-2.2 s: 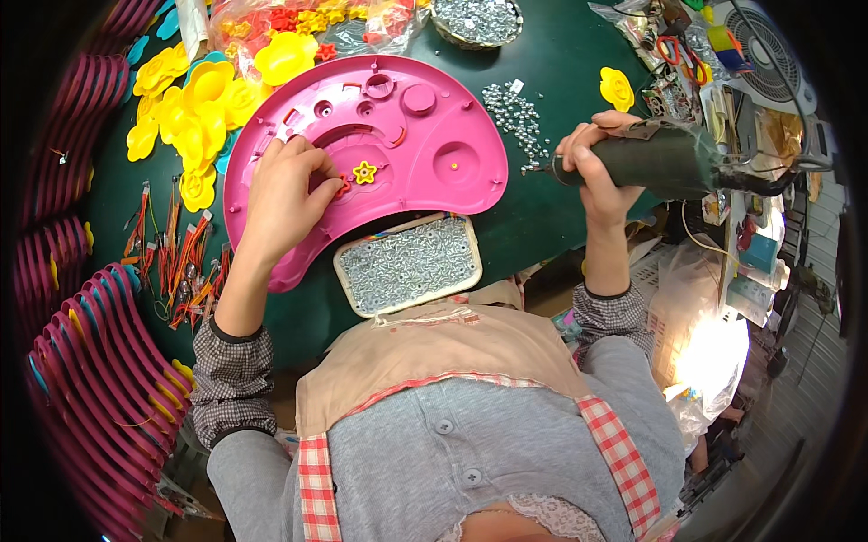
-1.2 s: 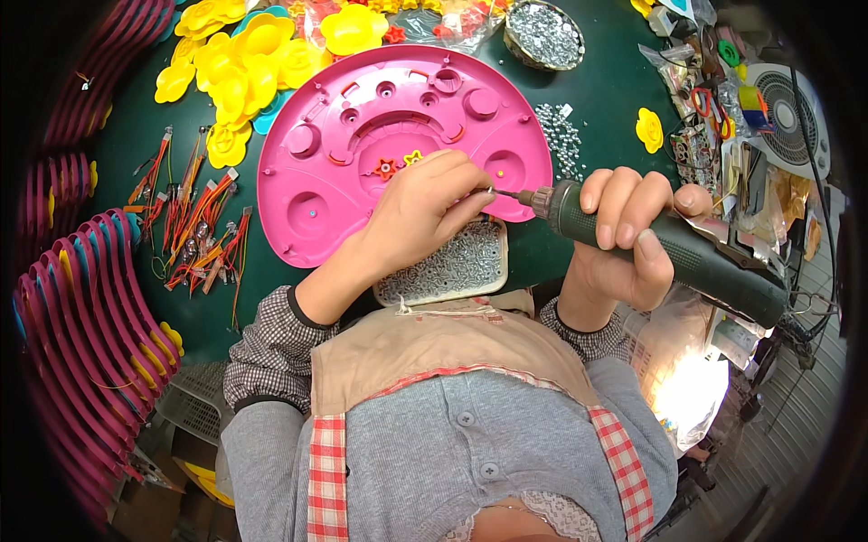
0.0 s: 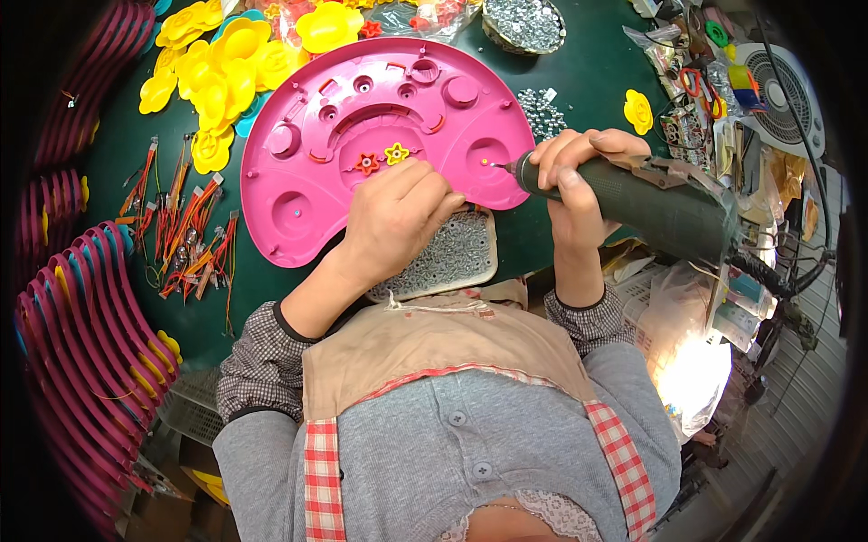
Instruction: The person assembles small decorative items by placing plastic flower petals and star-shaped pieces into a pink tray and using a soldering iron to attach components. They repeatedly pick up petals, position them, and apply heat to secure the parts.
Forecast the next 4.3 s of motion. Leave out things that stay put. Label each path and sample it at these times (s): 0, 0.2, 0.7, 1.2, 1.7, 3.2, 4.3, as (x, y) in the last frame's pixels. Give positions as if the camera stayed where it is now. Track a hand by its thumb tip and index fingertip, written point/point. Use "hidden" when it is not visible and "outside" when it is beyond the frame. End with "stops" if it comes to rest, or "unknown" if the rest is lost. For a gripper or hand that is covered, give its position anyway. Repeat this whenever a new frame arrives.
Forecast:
dark green electric screwdriver: (627, 198) (610, 181) (626, 218) (549, 258) (435, 198) (367, 280) (564, 190)
left hand: (457, 202)/(436, 197) (459, 209)/(432, 203) (450, 206)/(437, 195) (417, 216)/(405, 206) (425, 273)/(412, 262) (344, 256)/(329, 252) unknown
right hand: (556, 168)/(601, 129) (536, 158)/(577, 125) (584, 218)/(641, 145) (522, 261)/(562, 173) (393, 197)/(411, 100) (355, 310)/(355, 206) (531, 180)/(561, 100)

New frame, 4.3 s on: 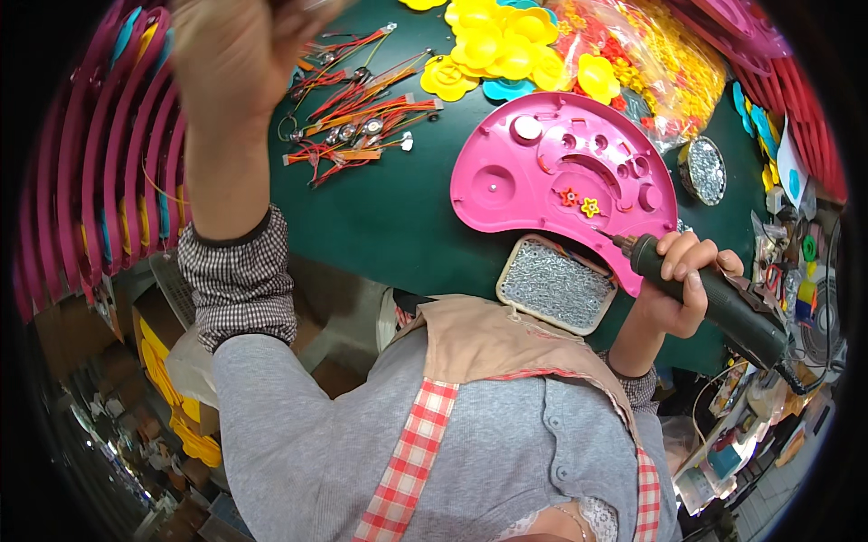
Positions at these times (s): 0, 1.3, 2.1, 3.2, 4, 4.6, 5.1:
dark green electric screwdriver: (705, 295) (701, 264) (705, 340) (694, 260) (661, 318) (694, 327) (696, 248)
orange circuit board with wires: (292, 47) (584, 207) (578, 200) (573, 204) (588, 203) (588, 203) (571, 199)
left hand: outside (577, 213)/(583, 202) (571, 282)/(574, 271) (548, 198)/(550, 188) (552, 281)/(564, 269) (563, 269)/(584, 252) (552, 277)/(566, 226)
right hand: (690, 280)/(731, 248) (666, 232)/(697, 209) (676, 340)/(723, 315) (646, 217)/(687, 199) (608, 292)/(646, 269) (660, 327)/(712, 296) (637, 210)/(686, 180)

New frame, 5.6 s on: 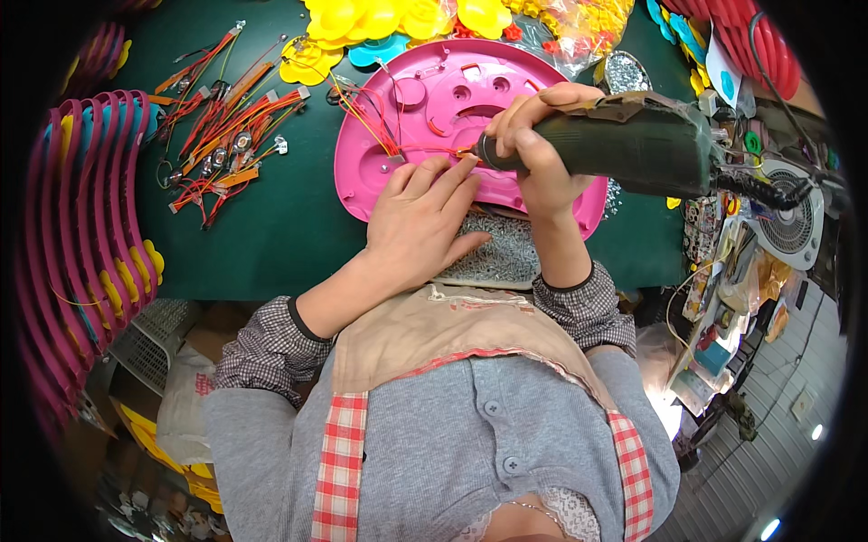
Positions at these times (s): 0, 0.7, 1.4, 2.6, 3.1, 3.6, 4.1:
dark green electric screwdriver: (604, 146) (663, 206) (680, 258) (723, 217) (719, 222) (721, 236) (695, 169)
orange circuit board with wires: (464, 154) (471, 153) (499, 155) (514, 161) (534, 167) stops
left hand: (481, 235)/(474, 176) (339, 98)/(342, 69) (533, 103)/(561, 95) (545, 118)/(541, 105) (567, 154)/(582, 126) (563, 161)/(563, 141) (536, 133)/(540, 117)
right hand: (511, 127)/(547, 82) (622, 177)/(670, 138) (651, 233)/(684, 208) (707, 184)/(743, 180) (702, 206)/(745, 185) (709, 224)/(745, 202) (655, 120)/(689, 112)

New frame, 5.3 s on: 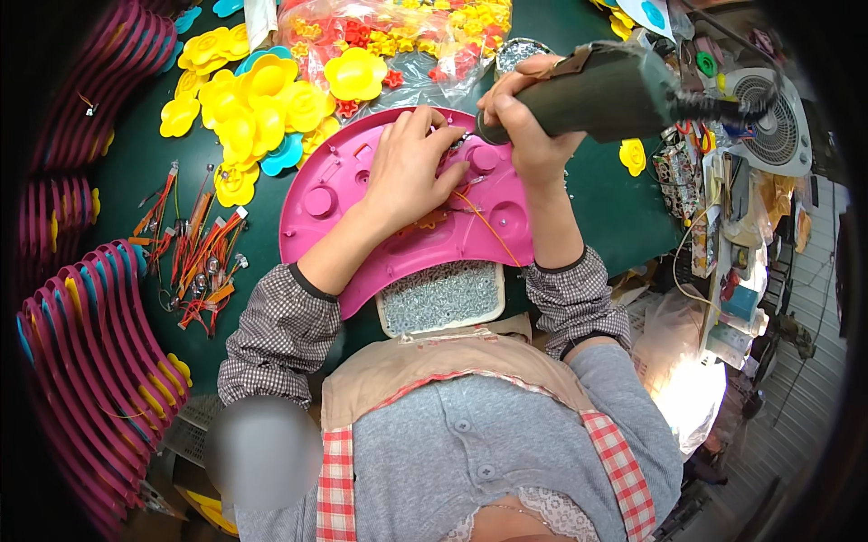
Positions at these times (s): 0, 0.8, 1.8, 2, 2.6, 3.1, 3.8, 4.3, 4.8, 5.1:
dark green electric screwdriver: (576, 100) (655, 94) (677, 127) (680, 140) (702, 175) (667, 216) (626, 202) (567, 133) (537, 74) (677, 138)
small round metal cap: hidden hidden hidden hidden (535, 73) (471, 146) (465, 146) (451, 144) stops
left hand: (458, 165)/(458, 133) (468, 134)/(470, 113) (525, 68)/(514, 65) (514, 76)/(501, 75) (550, 83)/(539, 72) (485, 154)/(478, 148) (464, 161)/(451, 146) (448, 172)/(430, 149) (439, 166)/(427, 144) (477, 186)/(482, 172)
right hand: (500, 96)/(522, 62) (612, 61)/(632, 49) (629, 80)/(667, 66) (639, 101)/(678, 82) (676, 129)/(714, 123) (632, 192)/(691, 150) (595, 162)/(644, 109) (512, 108)/(544, 71) (473, 89)/(482, 47) (633, 108)/(668, 96)

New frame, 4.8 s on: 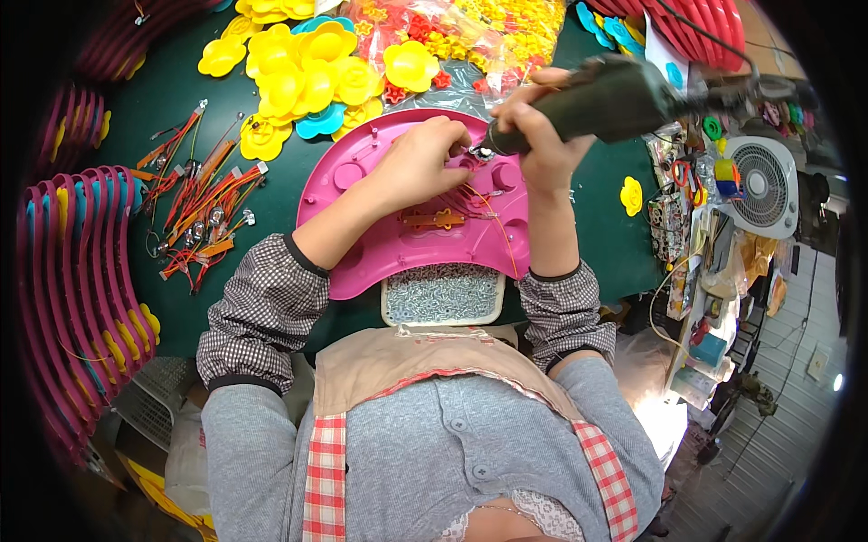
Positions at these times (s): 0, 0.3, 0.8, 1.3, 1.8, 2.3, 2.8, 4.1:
dark green electric screwdriver: (583, 106) (676, 180) (664, 185) stops
pink plastic tray: (423, 201) (423, 201) (423, 201) (423, 201) (423, 201) (423, 201) (423, 201) (416, 168)
orange circuit board with wires: (435, 218) (435, 218) (433, 217) (430, 218) (433, 221) (431, 220) (443, 220) (426, 193)
small round metal cap: (481, 153) (482, 150) (482, 150) (482, 150) (482, 150) (482, 150) hidden (474, 132)
left hand: (464, 171)/(458, 148) (492, 196)/(500, 185) (421, 156)/(439, 140) (389, 194)/(389, 184) (396, 171)/(393, 165) (388, 179)/(389, 167) (456, 263)/(444, 238) (358, 253)/(357, 246)
right hand: (523, 106)/(540, 73) (644, 151)/(675, 147) (482, 212)/(489, 207) (443, 150)/(440, 143) (454, 170)/(439, 155) (487, 194)/(487, 186) (478, 177)/(479, 168) (607, 175)/(604, 169)

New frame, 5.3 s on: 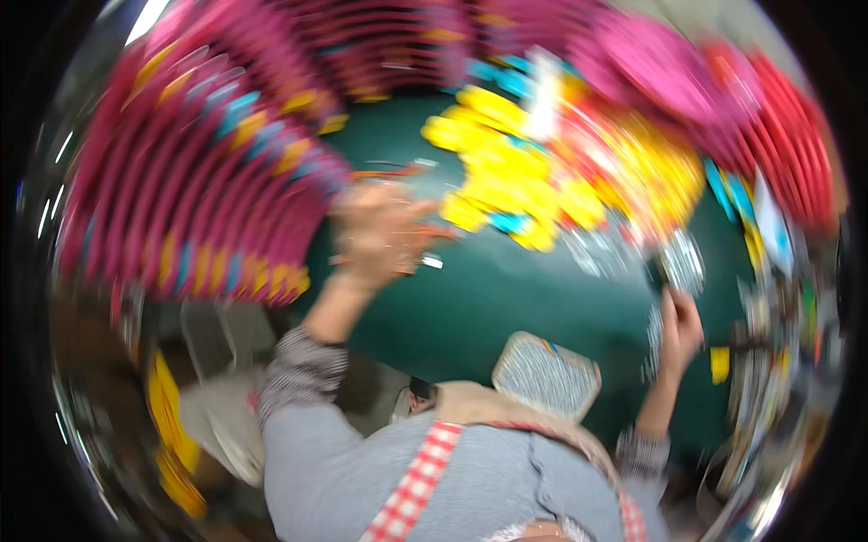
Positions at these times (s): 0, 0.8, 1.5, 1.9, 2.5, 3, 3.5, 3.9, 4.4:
stack of pink trays: (197, 176) (197, 176) (204, 201) (178, 188) (192, 185) stops
blue plastic flower: (509, 222) (509, 222) (509, 222) (509, 222) (509, 222) (560, 182) (588, 308) (605, 324) (620, 224)
yellow plastic flower: hidden hidden hidden hidden hidden (497, 164) (489, 277) (494, 286) (489, 276)
left hand: (421, 224)/(416, 199) (559, 202)/(561, 171) (302, 218)/(300, 182) (275, 212)/(273, 177) (424, 199)/(434, 174) (498, 165)/(498, 147) (493, 268)/(500, 254) (503, 293)/(510, 272) (516, 318)/(529, 295)
right hand: (668, 299)/(666, 298) (604, 201)/(606, 187) (603, 230)/(610, 209) (597, 234)/(608, 214) (528, 230)/(530, 198) (574, 186)/(575, 175) (599, 301)/(592, 300) (615, 310)/(617, 322) (639, 220)/(637, 220)

